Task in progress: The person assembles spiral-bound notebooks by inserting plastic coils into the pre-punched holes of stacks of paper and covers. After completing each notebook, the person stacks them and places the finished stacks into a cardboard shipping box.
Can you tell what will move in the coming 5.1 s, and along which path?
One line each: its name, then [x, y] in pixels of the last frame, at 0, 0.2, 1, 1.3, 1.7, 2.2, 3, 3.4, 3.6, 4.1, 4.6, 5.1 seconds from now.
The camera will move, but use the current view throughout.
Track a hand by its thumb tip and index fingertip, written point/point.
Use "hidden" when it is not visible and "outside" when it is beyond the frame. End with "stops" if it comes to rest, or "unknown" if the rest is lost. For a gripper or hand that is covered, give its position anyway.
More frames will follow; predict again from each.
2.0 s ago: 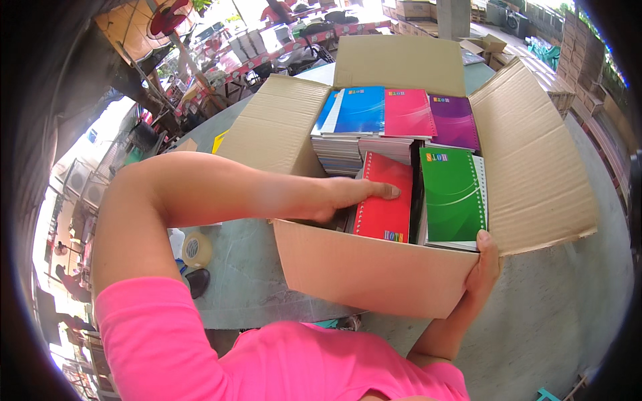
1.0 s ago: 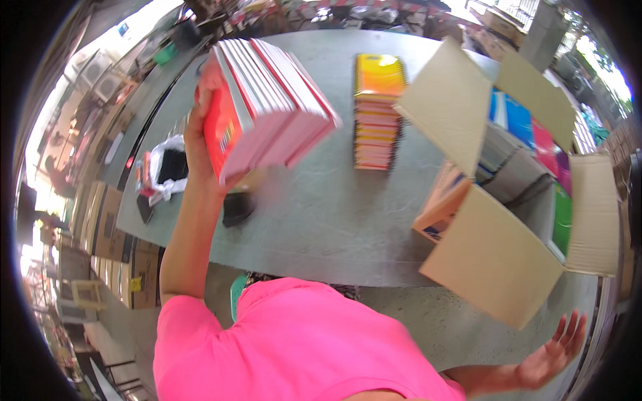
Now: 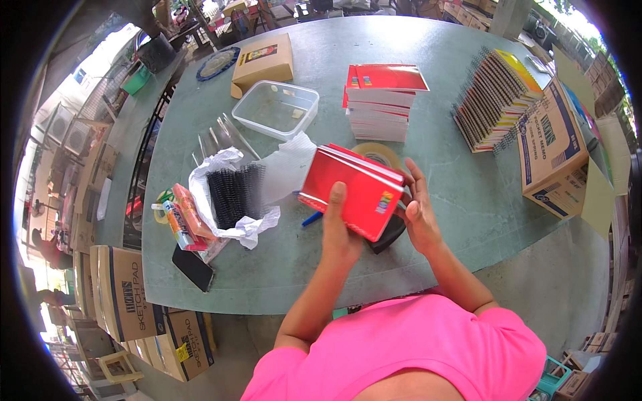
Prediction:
short stack of red unbound notebooks: [353, 188] [375, 178] [470, 181] [451, 176] [388, 152] [385, 146] stops
roll of clear packing tape: [376, 160] [373, 161] [364, 165] [360, 166] [389, 208] [435, 214] [406, 198] stops
left hand: [338, 186]/[346, 175] [365, 184]/[353, 171] [384, 185]/[372, 168] [375, 187]/[354, 170] [391, 239]/[388, 210] [431, 249]/[436, 230] [404, 232]/[409, 209] stops
right hand: [407, 201]/[406, 164] [409, 175]/[393, 156] [483, 177]/[470, 171] [463, 165]/[451, 162] [402, 135]/[410, 124] [430, 146]/[419, 137] [451, 156]/[458, 146] [529, 166]/[521, 172] [532, 168]/[524, 174] [526, 157]/[520, 163] [538, 169]/[532, 172] [441, 130]/[443, 122]

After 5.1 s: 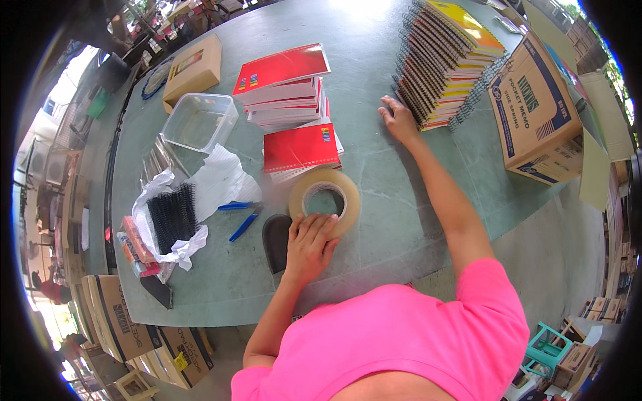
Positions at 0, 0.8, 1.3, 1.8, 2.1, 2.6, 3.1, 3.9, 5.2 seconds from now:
roll of clear packing tape: [325, 203] [316, 190] [320, 194] stops
black rubber pad: [278, 242] [278, 242] [258, 245] [259, 251] stops
red pocket notebook: hidden [296, 136] [297, 129] [302, 161] [312, 178] [313, 168] [314, 178] [313, 169] [308, 166]
black spiral coil: hidden hidden hidden hidden hidden hidden hidden [287, 160] [249, 191]
left hand: [335, 241]/[333, 218] [331, 226]/[326, 201] [290, 260]/[270, 235] [290, 181]/[287, 169] [303, 192]/[293, 171] [305, 184]/[302, 172] [225, 184]/[226, 181] [278, 166]/[278, 159] [261, 189]/[253, 179]
right hand: [382, 109]/[384, 100] [339, 166]/[341, 144] [292, 155]/[281, 136] [327, 158]/[323, 134] [322, 175]/[324, 155] [316, 174]/[324, 162] [306, 183]/[305, 176] [306, 171]/[304, 169] [282, 173]/[276, 164]

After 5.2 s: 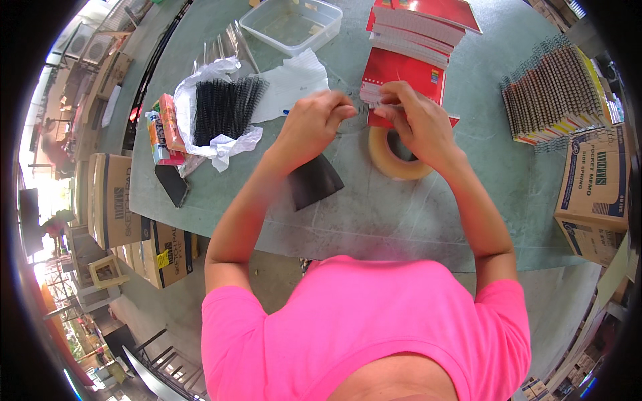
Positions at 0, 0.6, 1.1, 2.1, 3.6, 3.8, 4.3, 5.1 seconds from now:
black rubber pad: [315, 180] [316, 176] [372, 151] [410, 126] [334, 194] stops
red pocket notebook: [411, 114] [405, 113] [407, 119] [426, 119] [414, 125] [416, 123] [414, 126] [406, 126]
black spiral coil: [341, 108] [325, 92] [333, 103] hidden [363, 109] [364, 111] [365, 116] [366, 119]
left hand: [357, 113]/[350, 99] [316, 169]/[303, 149] [364, 149]/[377, 127] [397, 103]/[416, 83] [415, 123]/[412, 114] [418, 119]/[414, 109] [403, 126]/[412, 109] [395, 127]/[401, 106]
right hand: [388, 107]/[387, 95] [419, 113]/[418, 102] [418, 122]/[414, 111] [418, 128]/[412, 111] [433, 127]/[425, 116] [432, 125]/[426, 117] [426, 129]/[421, 118] [414, 127]/[411, 116]

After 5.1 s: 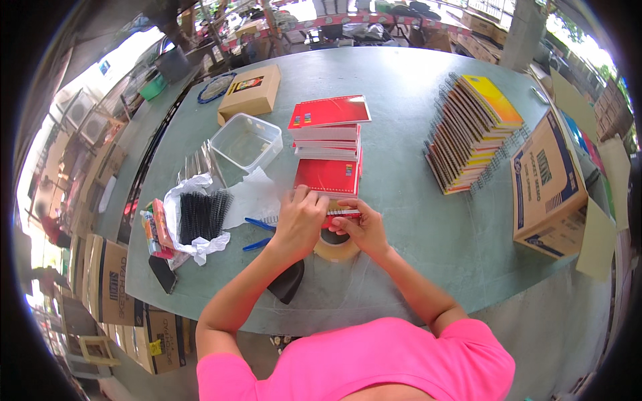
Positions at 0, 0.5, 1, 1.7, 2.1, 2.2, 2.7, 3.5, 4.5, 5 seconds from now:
red pocket notebook: [329, 217] [331, 212] [333, 213] [326, 220] [327, 220] [327, 221] [331, 220] [419, 224] stops
red pocket notebook: hidden hidden hidden hidden hidden hidden [324, 179] [332, 222] [325, 208] [334, 203]
black spiral coil: [299, 218] [321, 205] [315, 207] [316, 212] [317, 213] [317, 213] [332, 214] [405, 222] stops
left hand: [322, 219]/[322, 202] [326, 219]/[326, 203] [336, 213]/[334, 199] [351, 217]/[350, 205] [357, 223]/[357, 212] [357, 222]/[358, 212] [361, 217]/[367, 205] [322, 227]/[322, 210] [213, 192]/[206, 189] [297, 223]/[298, 195]
right hand: [339, 216]/[336, 208] [345, 211]/[342, 201] [349, 212]/[345, 199] [354, 219]/[349, 216] [357, 220]/[351, 217] [356, 221]/[351, 218] [371, 221]/[368, 211] [350, 221]/[340, 198] [316, 206]/[322, 200] [315, 211]/[320, 200]

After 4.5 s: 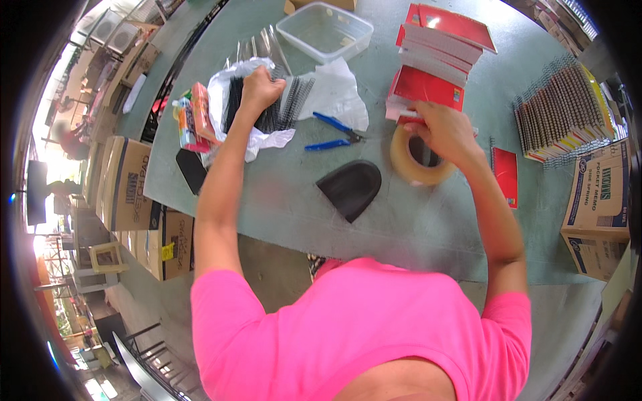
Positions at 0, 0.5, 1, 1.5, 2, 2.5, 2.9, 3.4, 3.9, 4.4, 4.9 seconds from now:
black rubber pad: [351, 188] [351, 188] [351, 188] [351, 188] [351, 188] [351, 188] [351, 188] [351, 188] [366, 174] [380, 133] [384, 120]
red pocket notebook: [426, 122] [433, 120] [426, 119] [426, 121] [425, 122] [424, 122] [424, 120] [422, 124] [420, 124] [420, 135] [428, 128]
black spiral coil: hidden hidden [368, 91] [366, 94] [364, 108] [360, 109] [364, 99] [357, 106] [356, 98] [362, 102] [368, 106]
left hand: [275, 78]/[265, 75] [378, 131]/[386, 100] [379, 111]/[375, 103] [382, 105]/[374, 105] [379, 110]/[373, 104] [378, 116]/[374, 98] [373, 113]/[372, 105] [382, 120]/[376, 104] [366, 158]/[365, 131] [375, 111]/[383, 92] [378, 109]/[382, 90]
right hand: [412, 118]/[419, 113] [406, 123]/[413, 113] [397, 118]/[397, 106] [400, 117]/[396, 110] [399, 114]/[397, 106] [402, 120]/[396, 105] [407, 117]/[405, 108] [395, 114]/[397, 105] [425, 127]/[426, 112] [425, 134]/[423, 122] [429, 130]/[428, 121]

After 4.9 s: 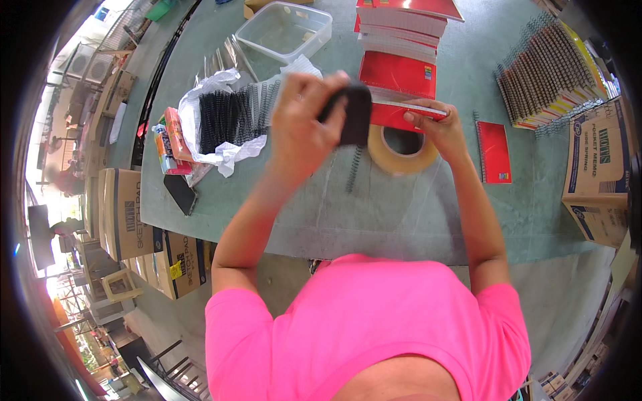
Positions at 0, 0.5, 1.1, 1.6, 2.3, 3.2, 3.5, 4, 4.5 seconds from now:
black rubber pad: [347, 115] [372, 147] [378, 97] [386, 112] [408, 197] [396, 157] [402, 128] [406, 207] [398, 216]
red pocket notebook: [400, 114] [404, 117] [407, 120] [413, 122] [405, 116] [408, 120] [422, 124] [393, 122] [404, 125]
black spiral coil: [335, 101] [341, 104] hidden hidden [379, 88] [360, 107] [366, 108] [378, 111] [385, 110]
left hand: [340, 105]/[340, 85] [369, 119]/[377, 101] [374, 83]/[380, 61] [375, 94]/[375, 74] [398, 167]/[410, 147] [391, 116]/[398, 99] [387, 102]/[395, 85] [412, 184]/[419, 169] [403, 116]/[406, 100]
right hand: [403, 116]/[402, 105] [404, 118]/[401, 109] [404, 123]/[399, 110] [411, 125]/[402, 108] [418, 128]/[425, 112] [424, 117]/[415, 114] [430, 116]/[413, 116] [435, 116]/[413, 113] [423, 125]/[416, 116]

